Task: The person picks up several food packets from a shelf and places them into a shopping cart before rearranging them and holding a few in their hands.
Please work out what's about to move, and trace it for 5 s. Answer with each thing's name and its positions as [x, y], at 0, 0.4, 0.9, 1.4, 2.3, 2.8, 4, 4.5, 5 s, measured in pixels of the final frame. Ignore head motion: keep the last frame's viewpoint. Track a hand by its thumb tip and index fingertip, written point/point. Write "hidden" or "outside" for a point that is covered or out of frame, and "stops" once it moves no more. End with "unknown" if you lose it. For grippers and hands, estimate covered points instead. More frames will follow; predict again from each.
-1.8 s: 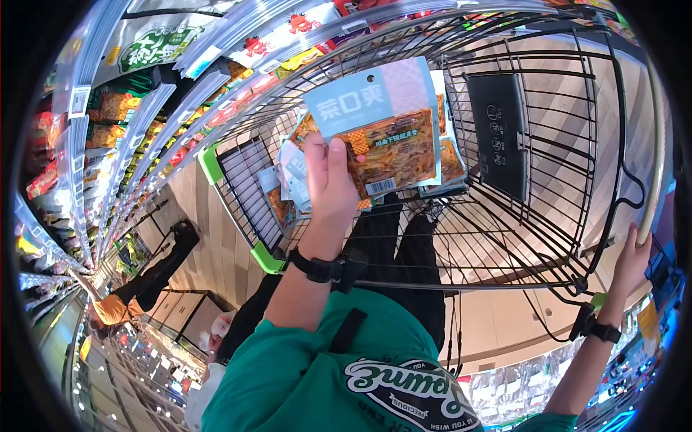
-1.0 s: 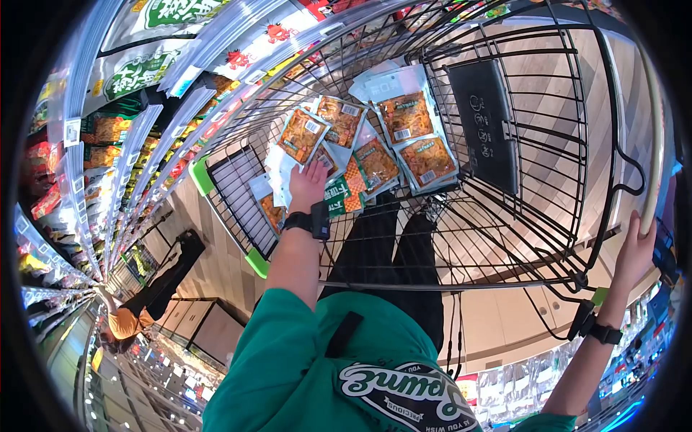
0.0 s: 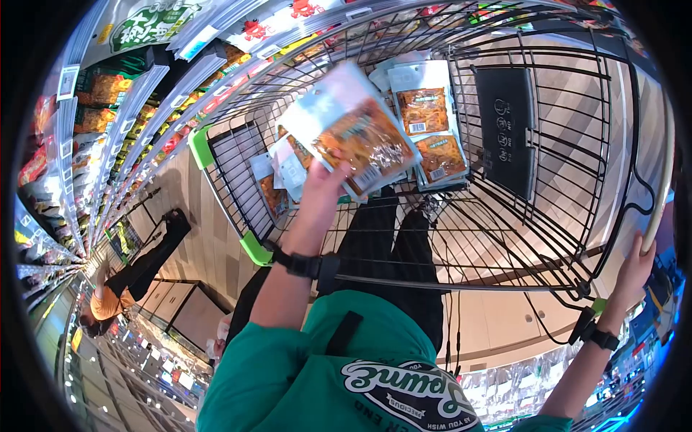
light blue pickle packet: [351, 132] [425, 156] [446, 108] [446, 108] [446, 108] hidden hidden hidden hidden
light blue pickle packet: [294, 162] [294, 162] [294, 162] [310, 142] [535, 298] [490, 167] [414, 103] [414, 103] hidden
light blue pickle packet: hidden hidden hidden hidden [332, 160] [332, 160] [306, 113] [339, 125] [413, 91]
left hand: [343, 164]/[338, 152] [400, 185]/[400, 169] [333, 149]/[334, 151] [301, 158]/[309, 165] [426, 199]/[422, 187] [399, 134]/[408, 130] [300, 119]/[303, 117] [334, 139]/[328, 134] [347, 144]/[349, 148]

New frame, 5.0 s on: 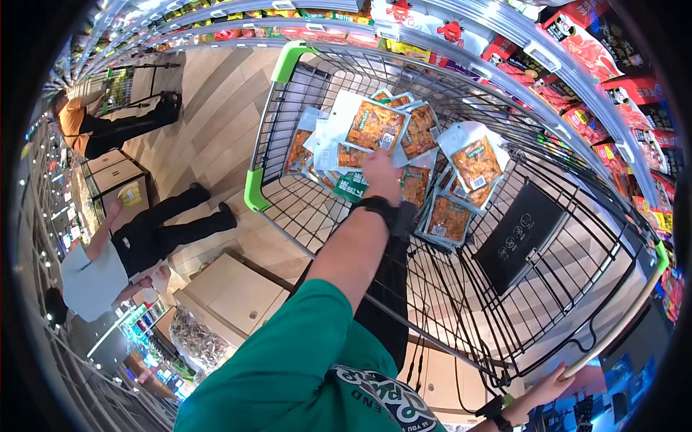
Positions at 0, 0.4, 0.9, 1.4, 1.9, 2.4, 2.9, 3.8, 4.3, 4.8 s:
light blue pickle packet: [368, 124] [385, 108] [423, 169] [488, 170] [488, 170] [488, 170] [488, 170] [488, 170] hidden hidden
light blue pickle packet: hidden hidden [353, 144] [353, 144] [353, 144] [353, 144] [380, 114] [514, 212] [489, 172] [489, 172]
left hand: [391, 156]/[389, 160] [376, 114]/[379, 117] [417, 188]/[410, 170] [465, 173]/[453, 164] [462, 156]/[449, 147] [344, 158]/[348, 163] [352, 121]/[332, 120] [494, 219]/[495, 214] [429, 134]/[427, 136] [384, 139]/[370, 143]

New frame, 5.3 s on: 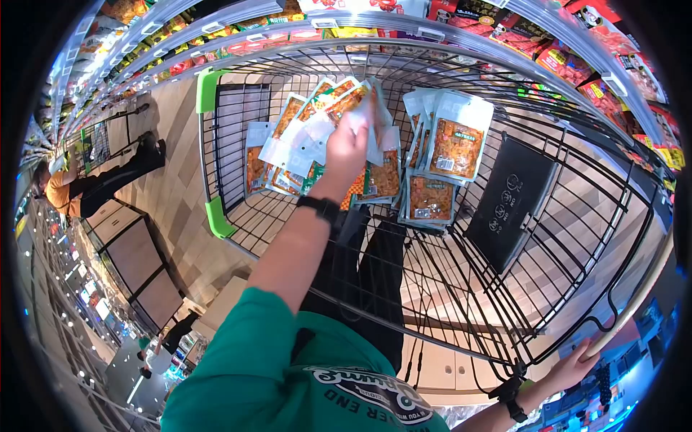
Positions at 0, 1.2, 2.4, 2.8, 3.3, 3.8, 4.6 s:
light blue pickle packet: [365, 117] [465, 134] [465, 134] [465, 134] hidden hidden hidden
light blue pickle packet: [335, 111] [346, 119] [380, 152] [469, 185] [465, 135] stops
bunch of pickle packets: hidden hidden [353, 123] [353, 123] [353, 123] [333, 119] [333, 115]
left hand: [362, 126]/[354, 119] [329, 138]/[318, 140] [363, 155]/[372, 146] [441, 142]/[457, 139] [388, 121]/[387, 119] [365, 133]/[353, 115] [324, 133]/[316, 135]

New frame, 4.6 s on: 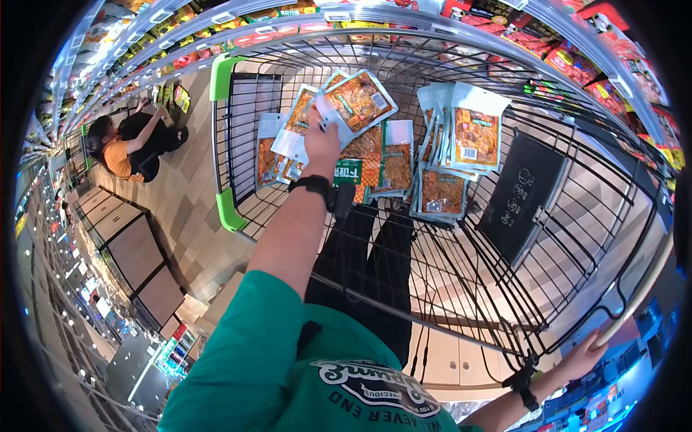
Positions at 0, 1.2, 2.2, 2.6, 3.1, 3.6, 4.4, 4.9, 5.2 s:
bunch of pickle packets: [351, 106] outside outside outside outside [448, 412] [480, 144] stops
light blue pickle packet: [297, 124] [297, 124] [297, 124] [297, 124] [297, 124] [297, 124] [297, 124] [297, 124] [315, 121]
left hand: [338, 124]/[330, 126] outside outside outside outside outside [436, 153]/[427, 152] [307, 167]/[312, 177] [296, 149]/[298, 156]
right hand: [598, 331]/[600, 336] outside outside outside outside outside [451, 428]/[454, 415] [579, 344]/[592, 339] [588, 338]/[603, 338]

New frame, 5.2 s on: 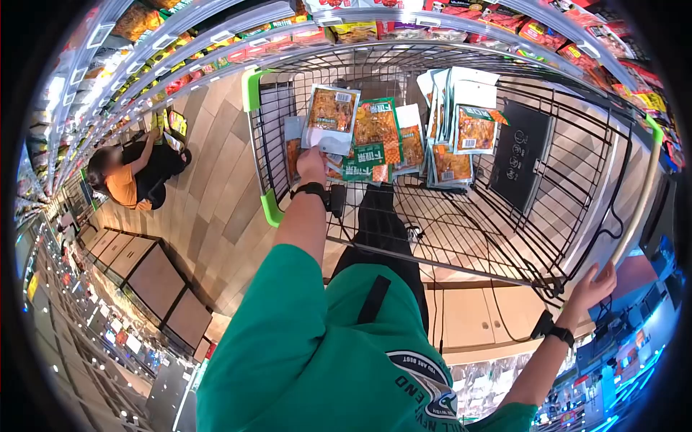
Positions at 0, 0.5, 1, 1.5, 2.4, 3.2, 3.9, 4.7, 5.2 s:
light blue pickle packet: [331, 119] [350, 128] [481, 244] [476, 214] [477, 114] stops
green and orange food packet: [376, 127] [376, 127] [376, 127] [376, 127] [372, 122] [390, 113] [400, 112] hidden hidden
green and orange food packet: [365, 164] [365, 164] [365, 164] [365, 164] [365, 164] [405, 148] [420, 149] hidden hidden
pair of light blue pickle packets: hidden hidden hidden hidden hidden hidden hidden [432, 335] [366, 374]
left hand: [318, 146]/[321, 152] [351, 128]/[352, 124] [541, 247]/[535, 242] [478, 186]/[490, 190] [385, 136]/[375, 133] [377, 130]/[366, 132] [404, 120]/[386, 117] outside outside
right hand: [599, 263]/[611, 261] [617, 271]/[616, 268] [494, 269]/[497, 244] [506, 247]/[501, 236] [487, 241]/[491, 233] [610, 242]/[617, 249] [608, 244]/[617, 250] outside/[474, 423] outside

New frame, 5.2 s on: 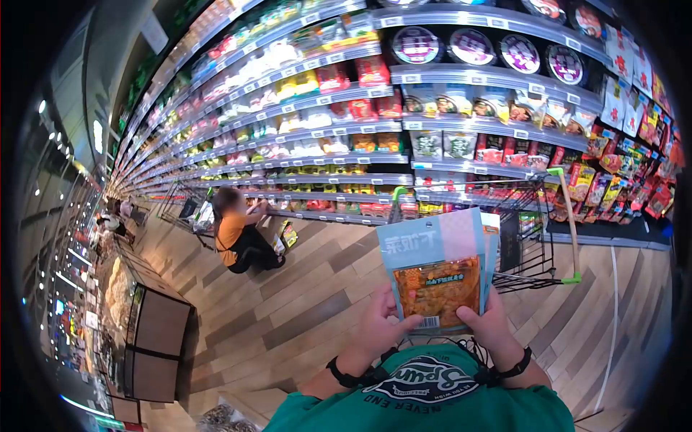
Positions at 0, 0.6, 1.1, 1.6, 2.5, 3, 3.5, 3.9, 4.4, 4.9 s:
pair of light blue pickle packets: [437, 272] [336, 299] [327, 293] [371, 282] [487, 230] stops
pair of light blue pickle packets: hidden hidden hidden hidden [451, 255] [451, 255] [453, 255] [451, 231] [478, 229] [481, 242]
left hand: [411, 313]/[400, 286] [273, 339]/[259, 313] [259, 330]/[250, 308] [323, 312]/[318, 285] [466, 265]/[459, 263] [432, 262]/[424, 265] [453, 259]/[447, 261] [452, 238]/[448, 234] [467, 223]/[468, 228] [476, 239]/[475, 240]
right hand: [460, 309]/[462, 279] [353, 324]/[340, 311] [357, 311]/[341, 299] [394, 286]/[389, 275] [565, 238]/[576, 230] [569, 243]/[582, 239] [570, 243]/[583, 237] [544, 228]/[550, 220] [498, 236]/[497, 239] [489, 249]/[490, 249]

